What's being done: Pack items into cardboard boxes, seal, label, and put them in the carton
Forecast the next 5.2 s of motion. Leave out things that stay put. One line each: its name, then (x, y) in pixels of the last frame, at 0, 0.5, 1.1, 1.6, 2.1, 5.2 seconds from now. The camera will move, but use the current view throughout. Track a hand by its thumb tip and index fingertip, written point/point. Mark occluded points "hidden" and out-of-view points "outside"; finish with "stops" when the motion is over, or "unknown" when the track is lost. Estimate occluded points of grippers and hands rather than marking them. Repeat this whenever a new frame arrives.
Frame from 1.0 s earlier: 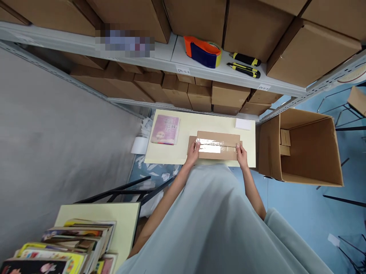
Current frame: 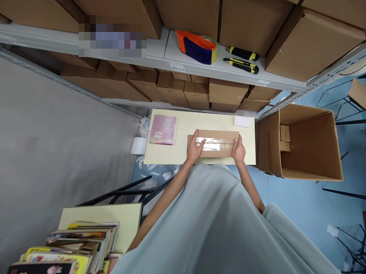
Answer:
left hand: (204, 139)/(198, 128) (204, 139)/(197, 128) (199, 138)/(194, 129) (161, 131)/(163, 127) (154, 105)/(160, 101) unknown
right hand: (236, 140)/(239, 134) (237, 140)/(239, 135) (234, 138)/(239, 133) (205, 131)/(212, 125) (197, 114)/(207, 105) unknown

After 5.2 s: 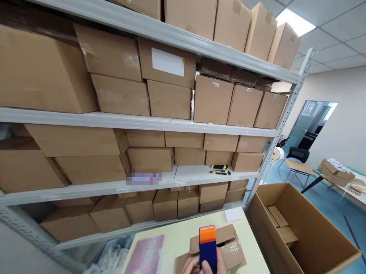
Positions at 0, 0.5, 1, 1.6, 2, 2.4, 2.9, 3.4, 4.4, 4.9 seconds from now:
orange and blue tape dispenser: hidden (202, 237) (209, 252) (212, 264) outside outside (220, 238) (216, 242) (217, 243) (255, 226)

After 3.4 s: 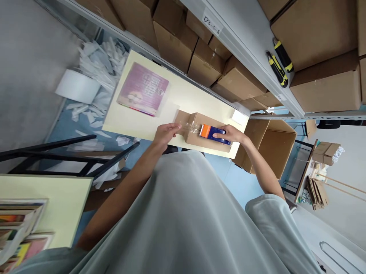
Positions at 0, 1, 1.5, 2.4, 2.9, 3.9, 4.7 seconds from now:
small brown cardboard box: (208, 132) (213, 133) (213, 135) (214, 138) (214, 137) (217, 146) (217, 146)
orange and blue tape dispenser: (214, 134) (216, 137) (255, 155) (262, 163) (241, 152) (253, 101) (239, 18)
left hand: (183, 126)/(181, 127) (195, 127)/(197, 129) (199, 128)/(200, 130) (201, 130)/(202, 133) (201, 130)/(201, 132) (240, 123)/(256, 116) (224, 85)/(230, 66)
right hand: (212, 136)/(219, 138) (209, 144)/(220, 145) (254, 160)/(255, 160) (261, 167)/(264, 168) (240, 155)/(244, 155) (251, 116)/(250, 109) (244, 25)/(252, 15)

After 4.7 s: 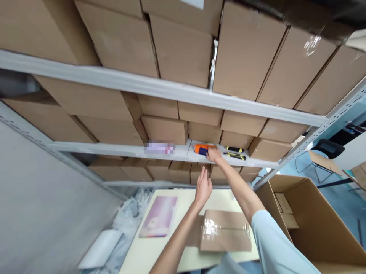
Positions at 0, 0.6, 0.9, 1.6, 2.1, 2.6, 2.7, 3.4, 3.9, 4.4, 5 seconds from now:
small brown cardboard box: (225, 231) (229, 224) (231, 226) (231, 230) (215, 217) (206, 224) (205, 223) (207, 209) (205, 211) (205, 210) (206, 208)
left hand: (208, 178)/(208, 168) (219, 228)/(208, 214) (231, 222)/(215, 207) (220, 224)/(215, 217) (186, 227)/(190, 219) (176, 227)/(183, 229) (176, 221)/(183, 222) (176, 221)/(179, 216) (171, 224)/(168, 218) (188, 213)/(189, 205) (186, 215)/(183, 210)
right hand: (205, 152)/(207, 147) (246, 222)/(251, 212) (239, 220)/(253, 213) (256, 222)/(247, 220) (247, 226)/(239, 217) (232, 225)/(227, 226) (233, 219)/(228, 220) (245, 217)/(234, 213) (238, 217)/(235, 214) (228, 210)/(226, 207) (227, 203)/(224, 195)

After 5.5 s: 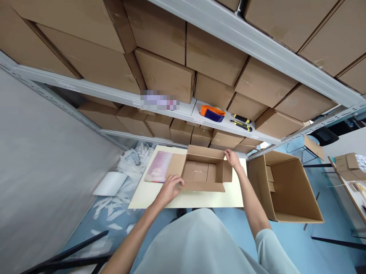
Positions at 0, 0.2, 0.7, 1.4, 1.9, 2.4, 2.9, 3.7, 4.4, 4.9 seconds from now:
small brown cardboard box: (204, 170) (204, 170) (193, 170) (204, 172) stops
stack of thin books with pink cover: (159, 167) (159, 167) (159, 167) (164, 168) (163, 168) (152, 177) (192, 187) (205, 189) (202, 195) (204, 197)
left hand: (176, 191)/(182, 187) (175, 194)/(182, 190) (157, 182)/(157, 173) (154, 175)/(149, 172) (155, 170)/(152, 171) (133, 194)/(132, 189) (182, 198)/(182, 184) (199, 190)/(197, 180) (197, 194)/(196, 185) (199, 194)/(199, 186)
right hand: (225, 152)/(222, 153) (225, 151)/(223, 150) (208, 158)/(209, 152) (160, 186)/(163, 178) (160, 184)/(161, 178) (170, 188)/(171, 174) (213, 190)/(207, 197) (226, 185)/(224, 176) (209, 186)/(210, 179) (210, 190)/(207, 186)

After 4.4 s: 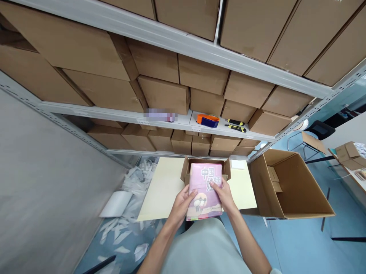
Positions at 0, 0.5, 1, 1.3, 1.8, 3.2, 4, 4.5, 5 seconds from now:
small brown cardboard box: (206, 167) (206, 167) (206, 167) (206, 167) (206, 167) (206, 178) (206, 175) stops
stack of thin books with pink cover: (205, 191) (206, 192) (209, 183) (216, 178) (223, 171) (197, 178) (206, 174) stops
left hand: (199, 190)/(199, 184) (201, 190)/(201, 185) (203, 185)/(203, 180) (211, 201)/(218, 181) (205, 180)/(206, 170) (191, 196)/(200, 189) (191, 191)/(195, 186) (195, 190)/(194, 178) (200, 177)/(193, 165)
right hand: (210, 182)/(211, 177) (212, 185)/(209, 185) (216, 177)/(212, 176) unknown

